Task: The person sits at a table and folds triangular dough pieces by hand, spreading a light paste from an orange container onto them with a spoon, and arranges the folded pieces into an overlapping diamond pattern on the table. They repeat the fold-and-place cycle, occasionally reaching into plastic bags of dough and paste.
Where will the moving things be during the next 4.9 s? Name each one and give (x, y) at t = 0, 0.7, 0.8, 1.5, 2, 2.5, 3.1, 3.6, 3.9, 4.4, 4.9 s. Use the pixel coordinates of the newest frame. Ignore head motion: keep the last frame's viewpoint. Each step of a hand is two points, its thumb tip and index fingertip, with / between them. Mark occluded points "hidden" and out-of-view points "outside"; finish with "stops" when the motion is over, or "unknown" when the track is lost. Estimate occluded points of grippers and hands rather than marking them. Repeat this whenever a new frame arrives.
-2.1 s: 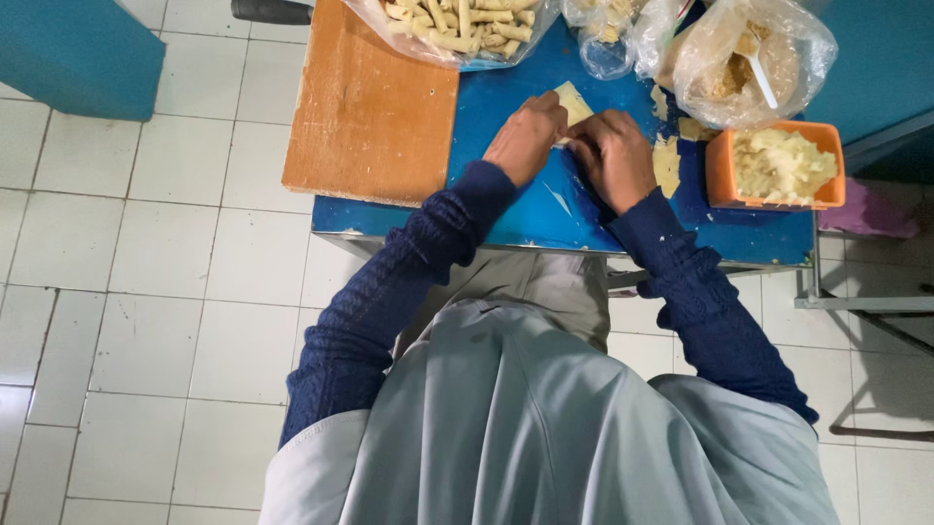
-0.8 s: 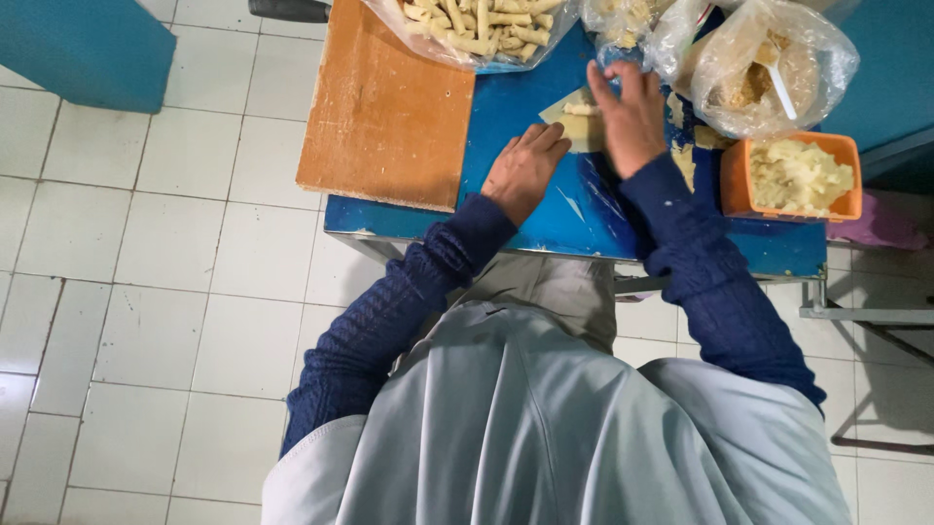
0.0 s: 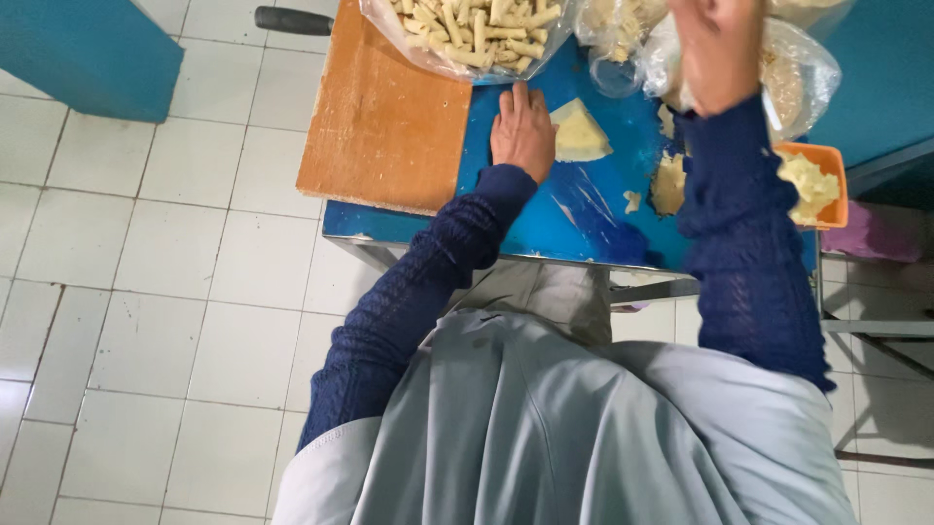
thin dough wrapper for a roll: (579, 133) (612, 140) (614, 154) (554, 189) (555, 190) (560, 190) (561, 193) (560, 193) (561, 192) (559, 189) (559, 183)
white plastic spoon: (764, 101) (763, 103) (751, 115) (771, 112) (586, 196) (583, 207) (740, 139) (755, 110) stops
left hand: (551, 128)/(535, 104) (618, 116)/(609, 105) (611, 137)/(602, 128) (530, 194)/(529, 160) (532, 202)/(534, 168) (529, 194)/(543, 170) (534, 203)/(548, 175) (533, 224)/(547, 184) (538, 210)/(546, 190) (534, 206)/(544, 190) (547, 199)/(548, 194)
right hand: outside/(687, 1) (786, 114)/(780, 110) (776, 124)/(771, 124) (798, 140)/(793, 130) (619, 214)/(611, 205) (618, 221)/(610, 212) (773, 172)/(763, 162) (640, 195)/(634, 184) (589, 232)/(593, 219) (570, 231)/(580, 206) (572, 197)/(575, 194)

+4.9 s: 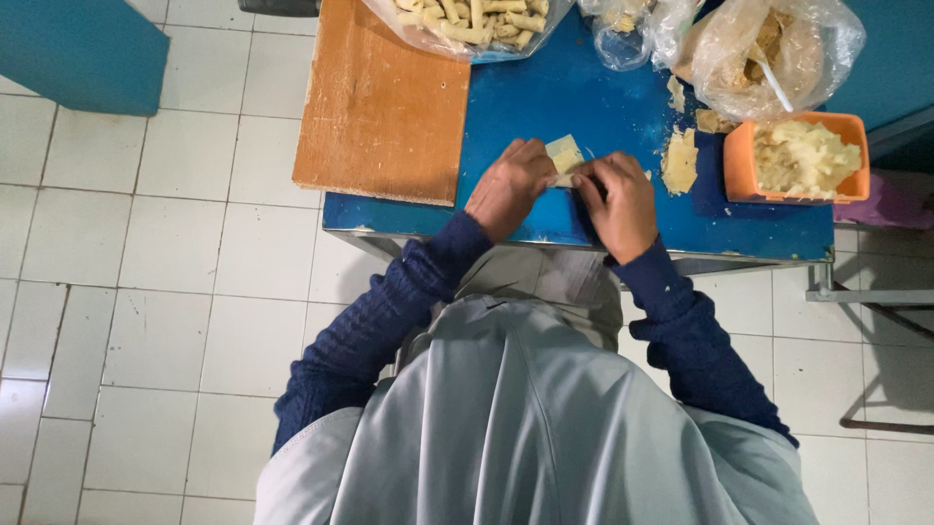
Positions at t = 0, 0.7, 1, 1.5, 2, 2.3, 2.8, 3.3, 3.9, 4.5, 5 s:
thin dough wrapper for a roll: (563, 163) (563, 163) (564, 167) (566, 165) (564, 164) (565, 168) (565, 167) (565, 161) (570, 142) hidden hidden
thin dough wrapper for a roll: hidden hidden hidden hidden hidden hidden hidden hidden (567, 167) (567, 167) (604, 161)
left hand: (552, 180)/(552, 175) (549, 179)/(552, 175) (549, 173)/(547, 170) (545, 167)/(549, 168) (548, 167)/(549, 168) (550, 168)/(552, 169) (557, 179)/(561, 162) (551, 173)/(559, 160) (553, 178)/(554, 136) (545, 160)/(539, 146) (591, 154)/(579, 151)
right hand: (577, 177)/(580, 174) (567, 179)/(570, 174) (574, 191)/(574, 171) (587, 188)/(584, 159) (580, 186)/(586, 153) (575, 188)/(579, 168) (570, 170)/(574, 165) (568, 166)/(576, 161) (603, 156)/(579, 112) outside (770, 90)/(777, 85)

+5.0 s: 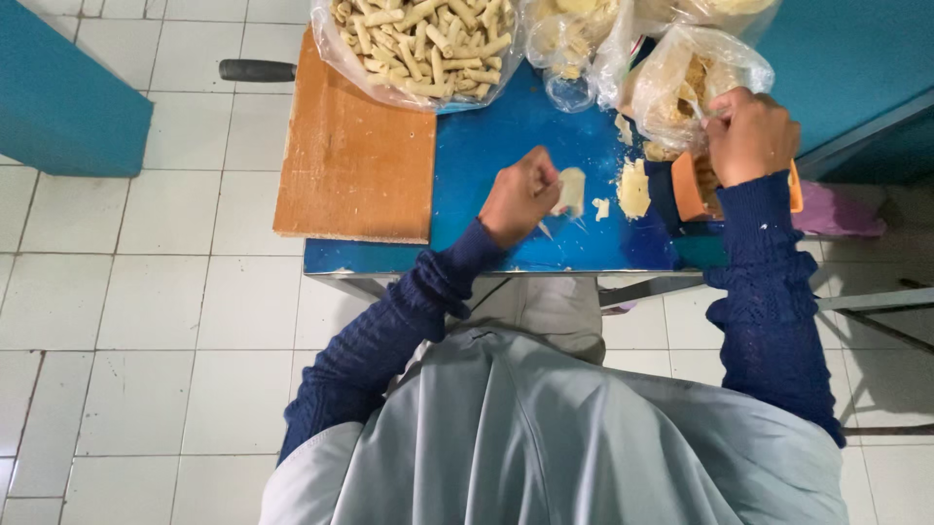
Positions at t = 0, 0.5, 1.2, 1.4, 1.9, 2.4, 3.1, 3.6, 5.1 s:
thin dough wrapper for a roll: (569, 193) (536, 210) (533, 211) (533, 211) (531, 212) (535, 211) (539, 211) (536, 206) (534, 200)
white plastic spoon: (703, 117) (707, 119) (707, 117) (725, 111) (560, 200) (549, 218) (706, 109) stops
left hand: (557, 187)/(546, 185) (518, 205)/(514, 184) (508, 211)/(510, 179) (506, 214)/(514, 180) (503, 210)/(507, 174) (516, 210)/(522, 176) (521, 232)/(524, 204) (520, 226)/(524, 204) (531, 208)/(524, 199)
right hand: (713, 120)/(718, 116) (731, 127)/(721, 123) (734, 127)/(727, 116) (757, 128)/(745, 118) (596, 209)/(584, 199) (592, 232)/(573, 219) (645, 167)/(635, 155) (552, 234)/(559, 210) (535, 208)/(539, 200)

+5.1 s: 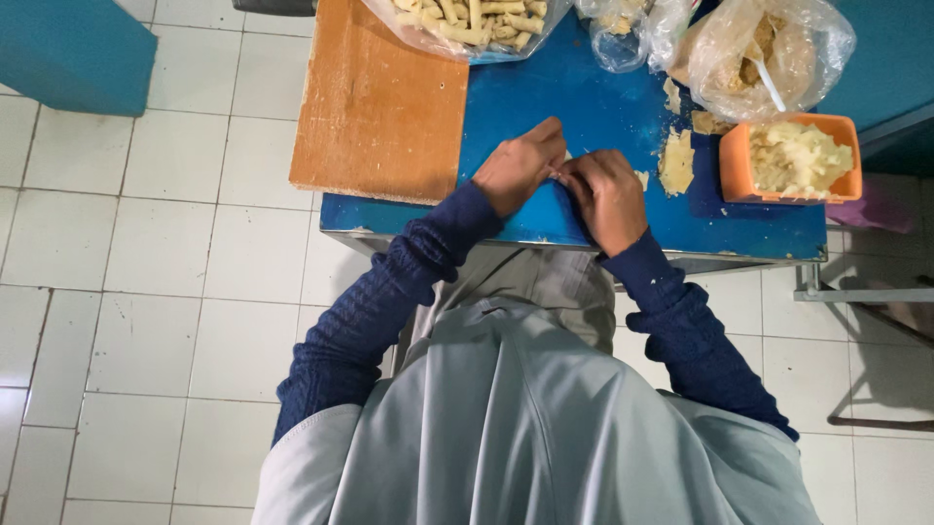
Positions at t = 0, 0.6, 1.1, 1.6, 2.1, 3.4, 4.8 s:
thin dough wrapper for a roll: (560, 168) (561, 164) (567, 157) (558, 143) hidden hidden hidden
left hand: (556, 177)/(550, 166) (552, 167)/(553, 161) (556, 154)/(559, 147) (549, 206)/(545, 167) (614, 230)/(625, 168) (603, 224)/(610, 176) (604, 223)/(609, 174)
right hand: (561, 176)/(567, 168) (572, 172)/(576, 164) (586, 171)/(576, 146) (574, 155)/(569, 135) outside (776, 52)/(789, 52) (814, 18)/(825, 27)

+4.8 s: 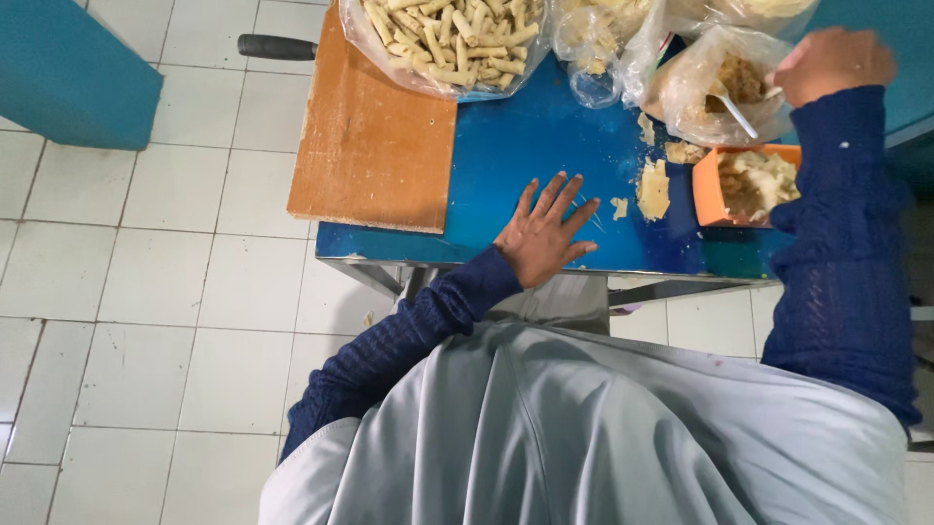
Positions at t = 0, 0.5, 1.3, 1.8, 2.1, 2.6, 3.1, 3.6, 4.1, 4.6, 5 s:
clear plastic bag of dough wrappers: (603, 36) (603, 36) (603, 36) (602, 25) (611, 24) (613, 20) (613, 20) (613, 20) (602, 24) (618, 11) (616, 34)
stack of triangular dough wrappers: hidden hidden hidden hidden hidden hidden hidden (614, 102) (519, 164) (524, 151) (535, 147)
left hand: (591, 248)/(595, 201) (588, 243)/(595, 198) (537, 189)/(561, 158) (543, 208)/(541, 178) (549, 213)/(548, 181) (545, 213)/(541, 181) (544, 213)/(540, 181) (544, 195)/(526, 148) (513, 169)/(514, 151) (518, 163)/(502, 146) (531, 166)/(514, 150)
right hand: (777, 57)/(787, 65) (722, 70)/(692, 69) (858, 138)/(868, 91) outside (657, 64)/(641, 58) (606, 40)/(595, 25) (589, 12)/(585, 12) (645, 99)/(644, 95) (561, 38)/outside (592, 42)/(585, 26) (544, 152)/(549, 140)

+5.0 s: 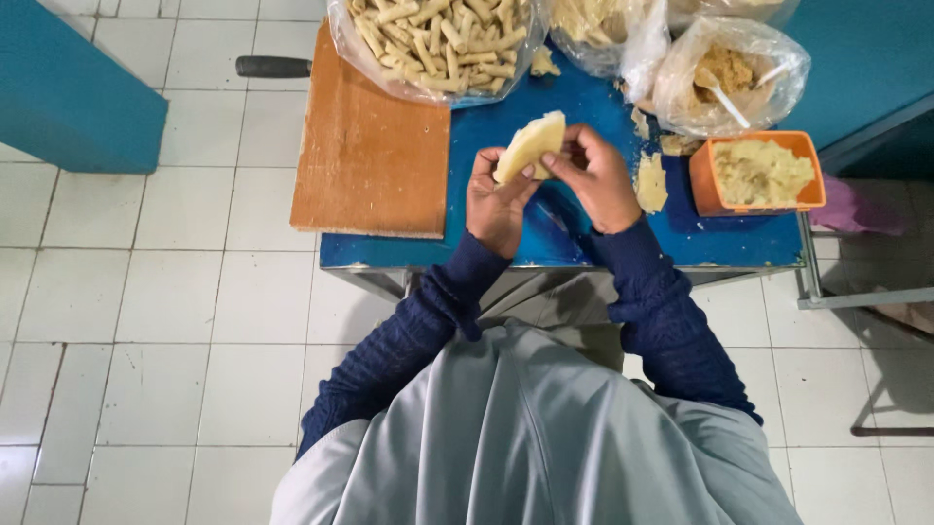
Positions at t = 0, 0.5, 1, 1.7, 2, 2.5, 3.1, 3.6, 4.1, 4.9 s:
stack of triangular dough wrappers: (531, 147) (528, 190) (520, 178) (519, 186) (524, 198) (525, 199) (515, 192) (515, 192) (512, 187) (517, 184)
single triangular dough wrapper: hidden hidden hidden hidden hidden hidden (567, 104) (554, 138) stops
left hand: (528, 167)/(510, 152) (449, 145)/(424, 117) (515, 184)/(517, 178) (501, 183)/(516, 190) (536, 197)/(522, 188) (528, 195)/(523, 188) (507, 184)/(509, 182) (514, 187)/(516, 177) (504, 186)/(507, 180) (492, 178)/(512, 180)
right hand: (541, 152)/(545, 140) (535, 182)/(521, 145) (532, 192)/(543, 167) (535, 192)/(540, 184) (540, 196)/(542, 194) (553, 195)/(547, 196) (572, 120)/(572, 122) (534, 191)/(542, 190) (559, 139)/(562, 141) (527, 183)/(533, 177)

